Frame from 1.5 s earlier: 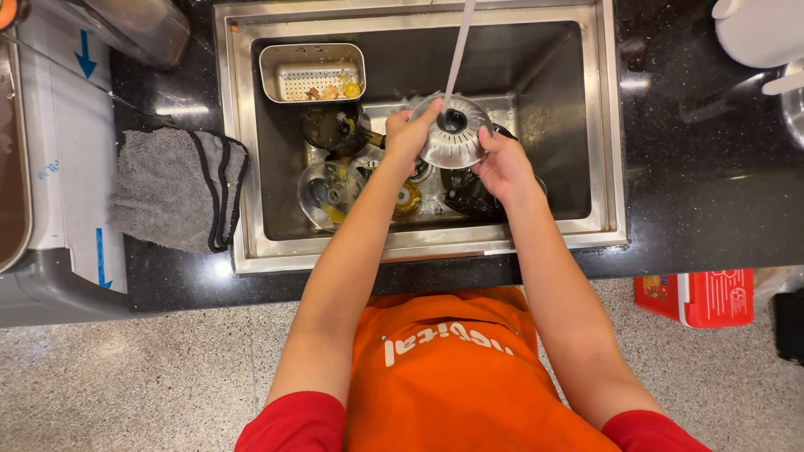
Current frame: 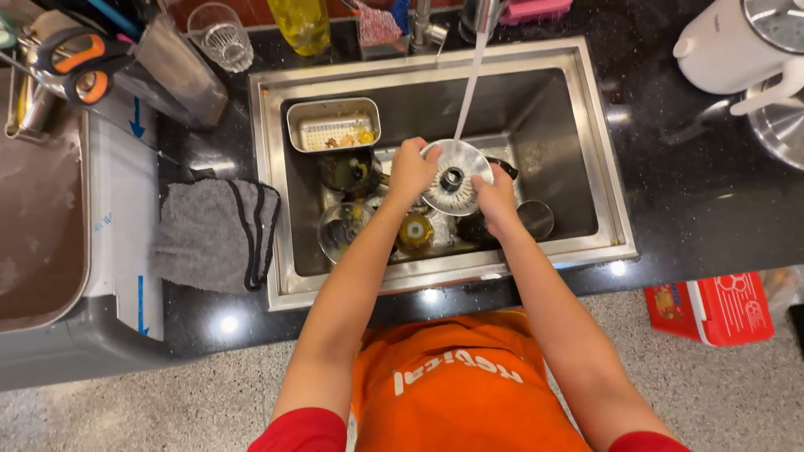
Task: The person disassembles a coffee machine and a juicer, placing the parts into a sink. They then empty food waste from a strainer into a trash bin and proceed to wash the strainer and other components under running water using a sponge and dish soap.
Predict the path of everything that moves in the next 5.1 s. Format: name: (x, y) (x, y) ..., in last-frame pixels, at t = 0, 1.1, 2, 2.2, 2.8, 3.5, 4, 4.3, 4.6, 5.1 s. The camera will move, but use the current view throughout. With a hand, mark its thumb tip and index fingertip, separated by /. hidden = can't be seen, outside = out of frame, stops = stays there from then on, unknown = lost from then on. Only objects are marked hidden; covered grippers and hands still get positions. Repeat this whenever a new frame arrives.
round slotted metal juicer strainer: (454, 177) (477, 174) (441, 196) (397, 256) (232, 335) (197, 339) stops
clear plastic juicer bowl: (344, 232) (344, 232) (344, 232) (344, 232) (344, 232) (344, 232) (319, 265) (342, 243) (401, 240) (322, 264)
metal faucet handle: (436, 35) (420, 34) (423, 53) stops
left hand: (438, 148)/(427, 152) (434, 48)/(442, 48) (418, 167)/(406, 153) (361, 259)/(348, 232) (223, 368)/(201, 354) (261, 371)/(255, 357) (264, 367)/(274, 354) (274, 341)/(286, 332) (360, 301)/(364, 296) (257, 363)/(246, 361)
right hand: (477, 178)/(481, 166) (497, 187)/(484, 178) (459, 209)/(449, 190) (425, 240)/(418, 220) (270, 325)/(258, 288) (348, 267)/(344, 264) (353, 251)/(355, 245) (391, 221)/(386, 218) (453, 220)/(448, 219) (377, 227)/(381, 232)

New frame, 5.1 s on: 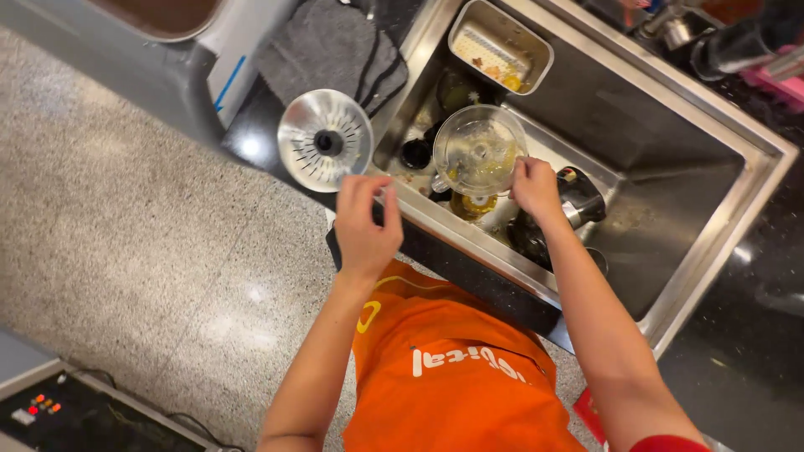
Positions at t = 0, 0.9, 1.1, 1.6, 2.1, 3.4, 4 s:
yellow dish soap bottle: outside outside outside outside outside outside (502, 67)
pink mesh scrub sponge: outside outside outside outside outside outside (558, 151)
left hand: (392, 190)/(386, 181) (517, 118)/(511, 114) outside outside outside outside (556, 124)/(571, 117)
right hand: (518, 160)/(510, 167) (512, 136)/(509, 132) (580, 106)/(575, 101) (633, 34)/(644, 11) outside outside (588, 175)/(595, 141)

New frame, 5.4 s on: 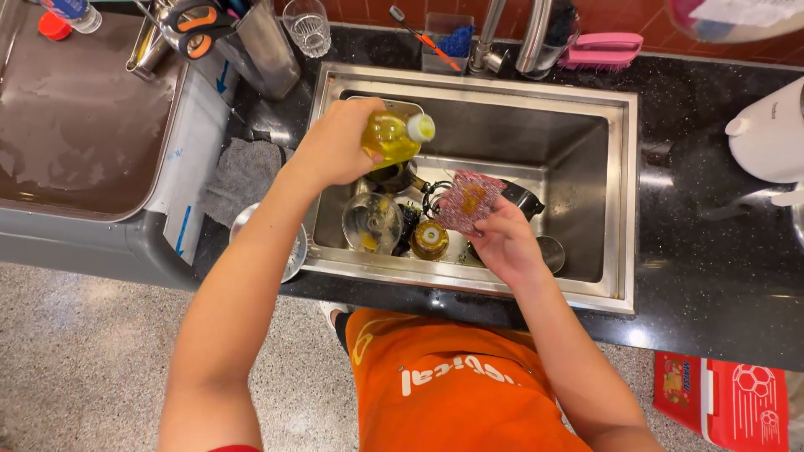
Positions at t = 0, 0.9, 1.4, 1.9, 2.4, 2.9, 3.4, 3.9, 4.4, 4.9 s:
round slotted metal juicer strainer: (269, 242) (269, 242) (269, 242) (269, 242) (269, 242) (269, 242) (259, 261) (359, 219) (445, 213) (457, 218)
yellow dish soap bottle: (391, 136) (371, 33) (380, 57) (380, 57) (380, 57) (380, 57) (380, 57) hidden hidden hidden
pink mesh scrub sponge: (469, 201) (482, 213) (458, 196) (461, 197) (470, 196) (411, 241) (228, 295) (380, 254) (405, 224) (420, 220)
left hand: (379, 157)/(381, 119) (375, 42)/(342, 15) (462, 223)/(438, 169) (477, 241)/(467, 183) (470, 234)/(444, 177) (400, 232)/(404, 227) (233, 293)/(220, 287) (386, 278)/(377, 254) (428, 273)/(401, 222) (409, 243)/(413, 223)
right hand: (479, 225)/(463, 181) (508, 208)/(482, 194) (479, 188)/(456, 179) (487, 195)/(466, 187) (493, 189)/(470, 182) (432, 222)/(412, 226) (310, 244)/(317, 241) (410, 202)/(409, 204) (490, 210)/(484, 217) (498, 212)/(492, 217)

